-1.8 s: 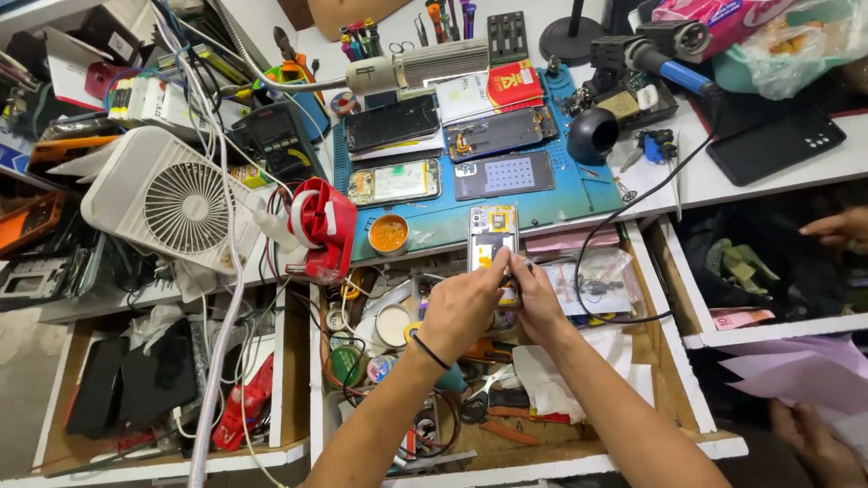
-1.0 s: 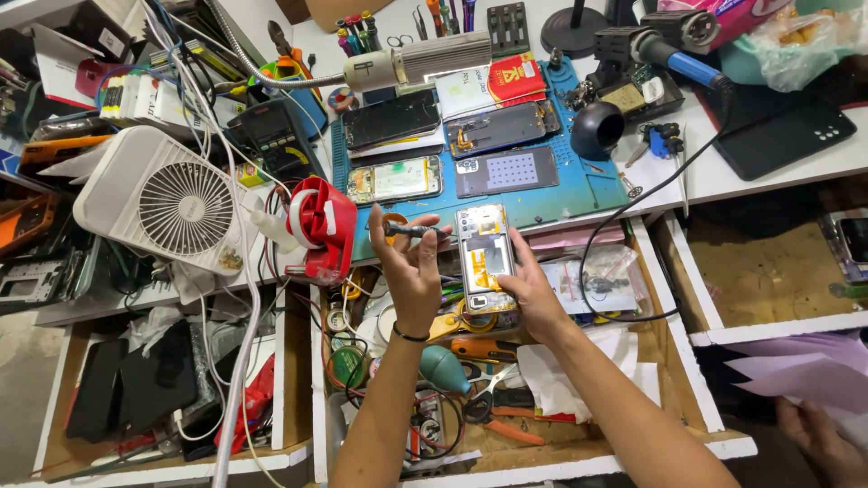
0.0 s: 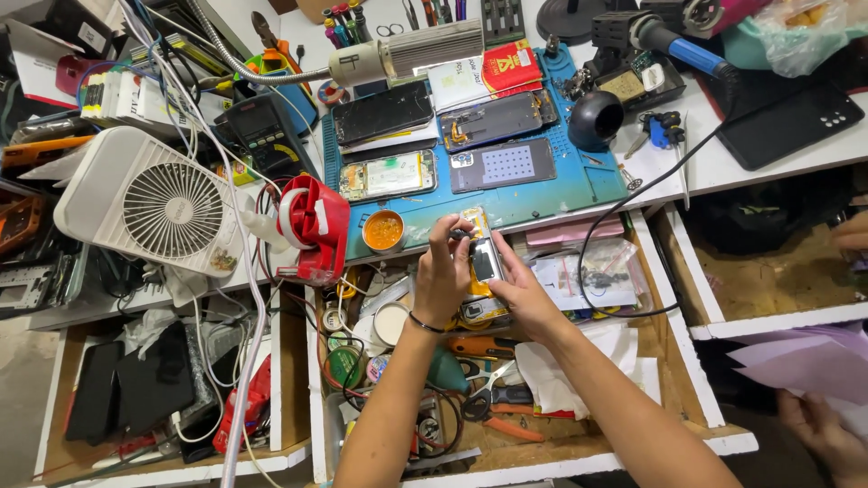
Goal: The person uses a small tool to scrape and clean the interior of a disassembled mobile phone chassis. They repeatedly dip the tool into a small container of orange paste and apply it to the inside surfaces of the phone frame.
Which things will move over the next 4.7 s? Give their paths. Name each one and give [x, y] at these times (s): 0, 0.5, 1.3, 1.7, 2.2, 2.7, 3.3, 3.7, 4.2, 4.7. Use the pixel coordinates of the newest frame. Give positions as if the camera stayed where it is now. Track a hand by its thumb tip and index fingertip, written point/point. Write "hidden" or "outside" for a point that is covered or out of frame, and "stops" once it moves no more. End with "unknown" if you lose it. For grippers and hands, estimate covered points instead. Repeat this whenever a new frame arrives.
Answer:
small precision screwdriver: [458, 235] [488, 236] [483, 220] hidden hidden hidden hidden hidden hidden [477, 225]
left hand: [465, 241]/[455, 218] [483, 231]/[493, 228] [504, 222]/[485, 211] [498, 219]/[480, 214] [492, 229]/[485, 199] [467, 218]/[477, 186] [483, 225]/[496, 197] [484, 227]/[498, 209] [482, 215]/[481, 204] [487, 223]/[488, 215]
right hand: [487, 287]/[494, 229] [493, 283]/[500, 230] [488, 286]/[480, 244] [487, 287]/[469, 262] [490, 286]/[472, 258] stops

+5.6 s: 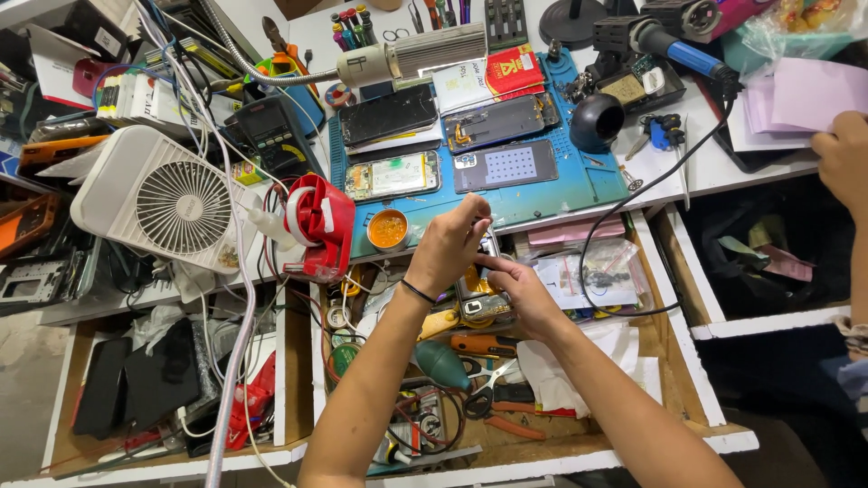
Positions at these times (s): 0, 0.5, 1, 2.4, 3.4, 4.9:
left hand: [486, 223]/[488, 216] [498, 224]/[494, 222] [499, 216]/[495, 203] [514, 225]/[500, 202] [483, 215]/[494, 189] [481, 231]/[494, 212]

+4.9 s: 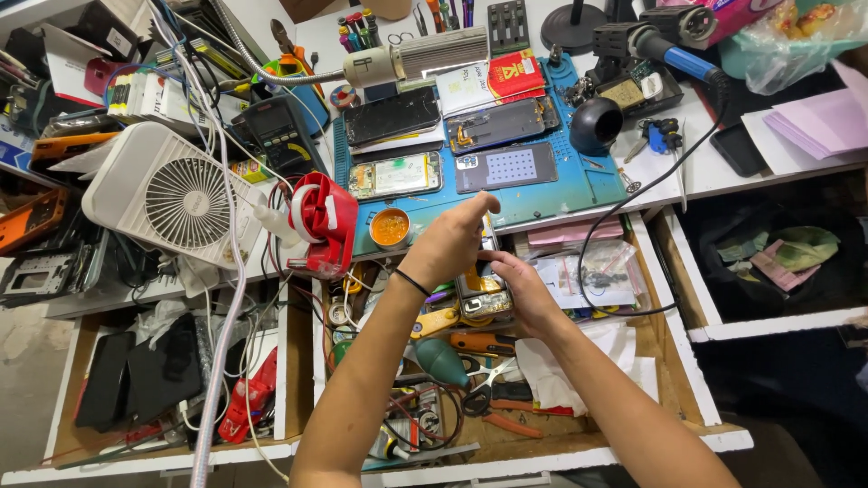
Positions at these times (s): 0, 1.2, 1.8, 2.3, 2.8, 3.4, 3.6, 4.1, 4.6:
opened phone chassis with orange flex cable: [480, 274] [479, 268] [474, 264] [472, 264] [497, 240] [470, 264] stops
small precision screwdriver: hidden hidden [408, 228] [375, 281] [363, 276] [404, 227] [417, 217] [422, 212] hidden
left hand: [481, 229]/[494, 211] [472, 218]/[485, 194] [412, 224]/[384, 190] [371, 275]/[349, 253] [365, 276]/[326, 256] [414, 225]/[402, 207] [428, 216]/[417, 197] [433, 212]/[426, 192] [442, 201]/[434, 193]
right hand: [493, 262]/[481, 251] [493, 261]/[478, 254] [490, 265]/[473, 263] [484, 273]/[468, 263] [514, 254]/[503, 242] [480, 285]/[460, 274] [479, 285]/[459, 270] [479, 285]/[459, 270] [486, 279]/[468, 267]

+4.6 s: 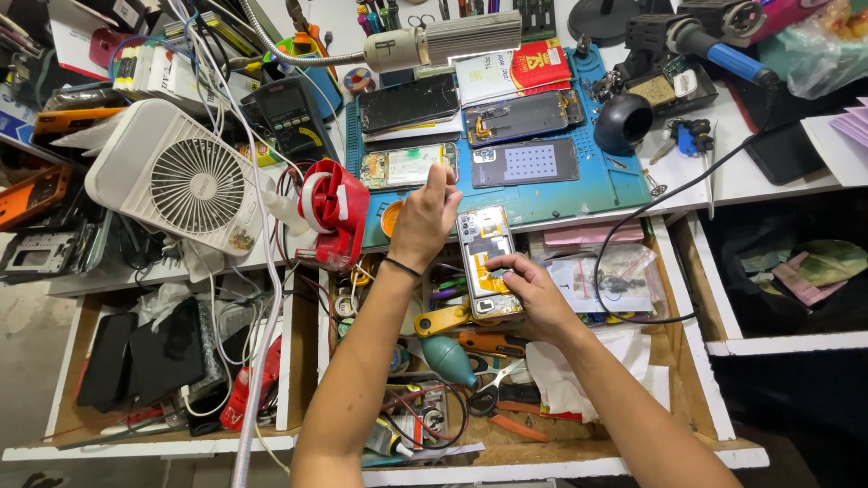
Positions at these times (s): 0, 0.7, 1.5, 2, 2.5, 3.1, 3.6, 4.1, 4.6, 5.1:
left hand: [461, 195]/[454, 186] [464, 192]/[457, 185] [480, 186]/[454, 179] [474, 183]/[461, 159] [473, 185]/[462, 158] [475, 187]/[465, 159] [470, 184]/[462, 153] [472, 187]/[467, 153] stops
right hand: [503, 278]/[484, 265] [504, 276]/[488, 258] [505, 267]/[490, 245] [504, 269]/[489, 249] [505, 269]/[488, 251] [510, 265]/[491, 248] [518, 262]/[509, 229] [507, 274]/[528, 220] [500, 276]/[521, 223] [509, 257]/[496, 247]

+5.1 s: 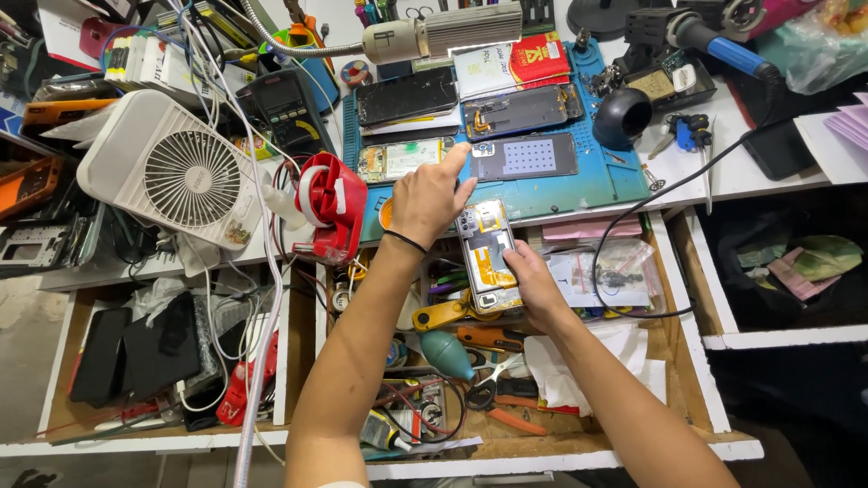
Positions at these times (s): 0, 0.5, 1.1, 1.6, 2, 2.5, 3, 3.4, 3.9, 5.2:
small precision screwdriver: hidden hidden hidden [449, 176] [449, 179] [459, 185] [475, 190] [479, 196] [484, 190] [479, 173]
left hand: [473, 183]/[469, 148] [472, 183]/[469, 149] [473, 184]/[469, 149] [464, 185]/[457, 160] [458, 189]/[460, 164] [472, 192]/[474, 161] [483, 191]/[490, 163] [485, 194]/[495, 167] [486, 197]/[498, 175] [493, 178]/[484, 157]
right hand: [506, 251]/[493, 242] [506, 251]/[494, 246] [495, 262]/[489, 244] [509, 260]/[506, 225] [506, 264]/[478, 234] [509, 268]/[478, 249] [509, 265]/[480, 250] [508, 266]/[479, 250] [512, 263]/[483, 248] [496, 274]/[505, 214]

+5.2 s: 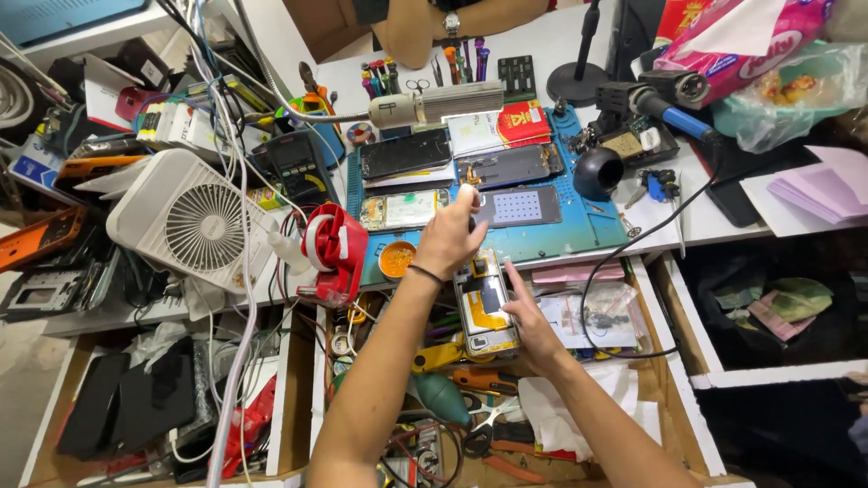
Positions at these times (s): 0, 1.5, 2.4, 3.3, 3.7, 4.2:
small precision screwdriver: [473, 222] [476, 234] [478, 258] [470, 257] [473, 269] [427, 254]
left hand: [486, 226]/[478, 208] [478, 237]/[488, 212] [488, 255]/[495, 231] [486, 254]/[490, 229] [493, 273]/[496, 245] [448, 261]/[440, 232]
right hand: [491, 313]/[498, 258] [499, 304]/[495, 267] [503, 303]/[493, 275] [506, 298]/[490, 278] [498, 296]/[486, 318] [499, 291]/[496, 316]

